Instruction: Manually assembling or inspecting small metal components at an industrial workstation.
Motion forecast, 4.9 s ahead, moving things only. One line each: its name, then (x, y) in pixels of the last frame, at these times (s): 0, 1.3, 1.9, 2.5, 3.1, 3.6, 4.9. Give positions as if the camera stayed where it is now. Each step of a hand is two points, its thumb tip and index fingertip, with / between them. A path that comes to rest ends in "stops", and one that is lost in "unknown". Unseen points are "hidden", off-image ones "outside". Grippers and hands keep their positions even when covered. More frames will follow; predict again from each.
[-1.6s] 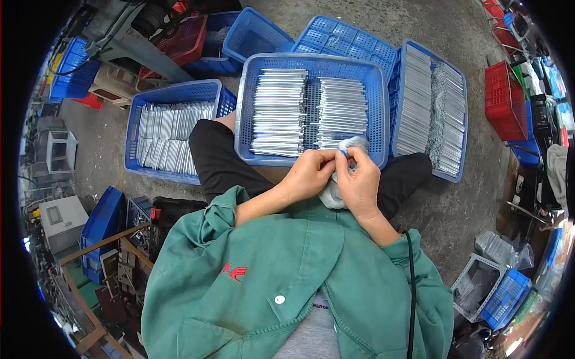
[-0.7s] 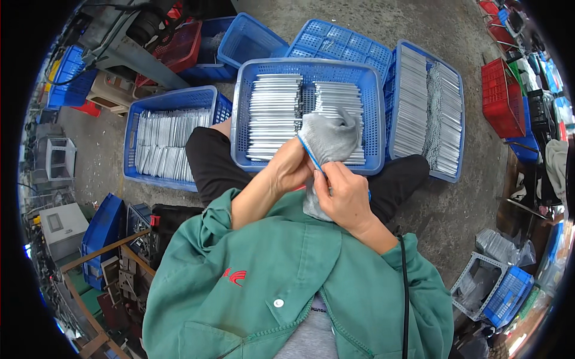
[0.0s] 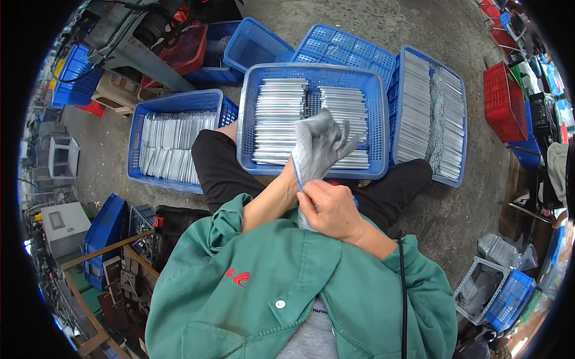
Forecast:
left hand: (330, 129)/(347, 127) (341, 170)/(345, 156) (328, 145)/(340, 146) (349, 169)/(344, 170) (332, 157)/(333, 159) (350, 145)/(332, 139) (348, 176)/(354, 173)
right hand: (305, 195)/(308, 197) (377, 141)/(372, 134) (345, 169)/(346, 155) (360, 167)/(355, 154) (349, 165)/(345, 162) (339, 177)/(337, 174) (373, 299)/(386, 284)

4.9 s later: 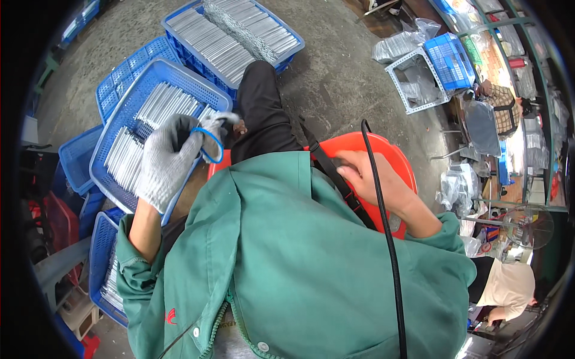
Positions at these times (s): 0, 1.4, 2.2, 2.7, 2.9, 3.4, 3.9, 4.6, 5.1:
blue-handled deburring tool: (192, 118) (192, 118) (192, 118) (192, 118) (192, 118) (192, 118) (192, 118) (193, 127) (183, 75)
single silver metal tube: hidden hidden hidden hidden hidden hidden hidden (169, 145) (178, 116)
left hand: (194, 139)/(197, 131) (213, 141)/(217, 133) (154, 160)/(148, 153) (207, 158)/(199, 152) (216, 157)/(207, 150) (259, 162)/(254, 154) (176, 158)/(165, 146) (166, 153)/(157, 143) (183, 131)/(167, 132)
right hand: (337, 176)/(329, 156) (368, 265)/(366, 260) (170, 154)/(164, 157) (166, 160)/(150, 157) (190, 170)/(165, 170) (193, 185)/(170, 187) (196, 122)/(187, 119) (201, 126)/(194, 123) (190, 84)/(181, 78)

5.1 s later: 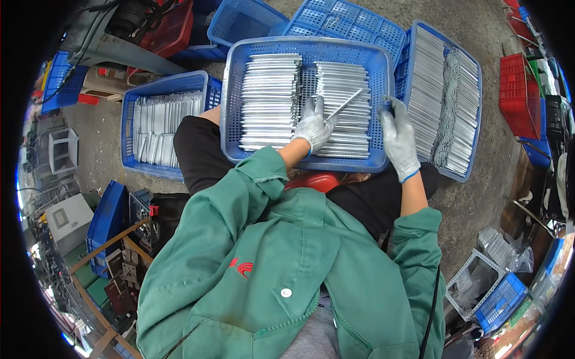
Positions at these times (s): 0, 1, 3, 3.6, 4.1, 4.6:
blue-handled deburring tool: (389, 108) hidden (522, 274) (387, 164) (376, 190) (276, 212)
bunch of silver metal tubes: (345, 150) (345, 150) (345, 150) (347, 153) (336, 111) (272, 135)
left hand: (332, 121)/(322, 102) (122, 330)/(153, 342) (120, 235)/(126, 218) (354, 160)/(345, 146) (356, 125)/(354, 124) (292, 137)/(299, 122)
right hand: (382, 115)/(383, 100) (463, 357)/outside unknown

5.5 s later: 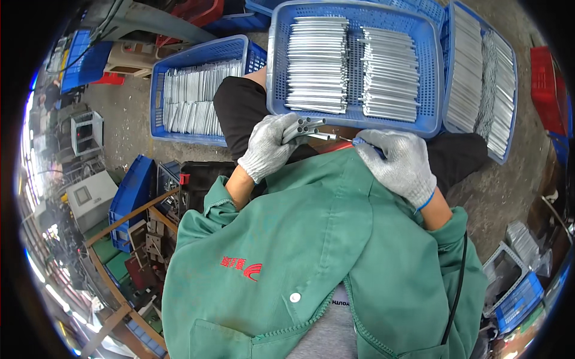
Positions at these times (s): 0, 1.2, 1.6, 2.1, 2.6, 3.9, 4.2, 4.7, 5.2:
blue-handled deburring tool: (370, 147) (364, 148) (366, 150) (376, 134) (372, 138) (366, 148) (367, 144) (380, 130) (379, 134)
bunch of silver metal tubes: (304, 128) (311, 146) (310, 144) (317, 101) (312, 112) (318, 139) (317, 141) (323, 104) (320, 110)
left hand: (300, 140)/(301, 125) (308, 147)/(313, 134) (308, 145)/(312, 131) (309, 104)/(311, 96) (307, 121)/(315, 111) (316, 137)/(325, 125) (313, 137)/(324, 126) (309, 106)/(318, 96) (313, 114)/(318, 102)
right hand: (364, 148)/(365, 138) (362, 148)/(365, 147) (361, 150)/(362, 148) (372, 133)/(375, 128) (370, 138)/(372, 131) (365, 148)/(367, 144) (364, 147)/(367, 143) (372, 129)/(378, 128) (374, 134)/(378, 131)

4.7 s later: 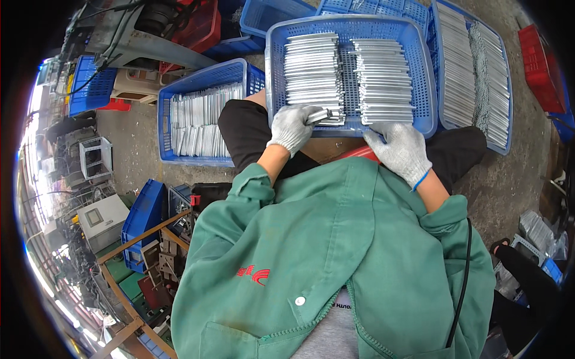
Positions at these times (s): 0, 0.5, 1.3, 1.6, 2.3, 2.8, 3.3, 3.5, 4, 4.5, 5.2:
blue-handled deburring tool: (377, 136) (377, 140) (368, 148) (368, 151) (373, 138) (375, 141) (366, 145) (366, 144) (370, 144) (369, 144) (375, 138)
bunch of silver metal tubes: (318, 116) (313, 123) (315, 144) (315, 145) (316, 133) (321, 116) (314, 133) (316, 139) (320, 146) (319, 147) (320, 112)
left hand: (309, 121)/(317, 111) (313, 128)/(316, 116) (320, 143)/(325, 134) (320, 144)/(326, 135) (317, 132)/(323, 122) (312, 121)/(315, 111) (316, 140)/(320, 129) (320, 144)/(326, 133) (325, 145)/(330, 135) (325, 146)/(330, 136) (311, 115)/(319, 106)
right hand: (369, 136)/(375, 135) (371, 141)/(375, 137) (366, 148)/(369, 143) (366, 149)/(369, 147) (366, 140)/(369, 141) (370, 140)/(374, 139) (363, 147)/(365, 140) (365, 147)/(367, 139) (368, 146)/(369, 142) (366, 146)/(368, 143) (369, 137)/(372, 132)

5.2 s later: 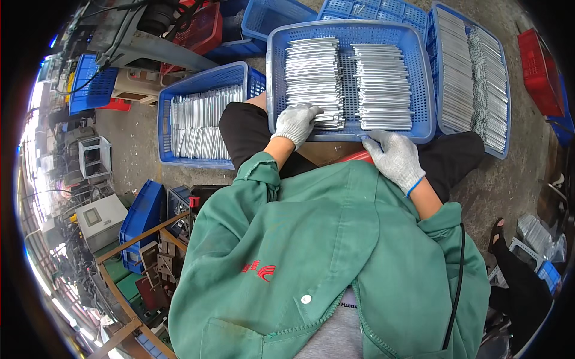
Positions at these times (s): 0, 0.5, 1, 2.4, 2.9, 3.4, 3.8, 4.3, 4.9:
blue-handled deburring tool: (374, 142) (369, 145) (369, 146) (370, 148) (374, 138) (376, 141) (366, 147) (363, 151) (367, 146)
bunch of silver metal tubes: (320, 116) (320, 130) (324, 138) (326, 147) (322, 126) (323, 120) (321, 142) (329, 148) (329, 152)
left hand: (311, 119)/(319, 110) (321, 137)/(322, 126) (318, 142)/(327, 134) (327, 147)/(334, 138) (322, 128)/(327, 119) (319, 124)/(321, 116) (326, 145)/(332, 133) (331, 148)/(337, 135) (333, 146)/(335, 137)
right hand: (368, 141)/(371, 136) (367, 145)/(369, 144) (369, 148)/(370, 143) (367, 151)/(369, 147) (366, 142)/(369, 143) (371, 142)/(375, 137) (365, 147)/(368, 144) stops

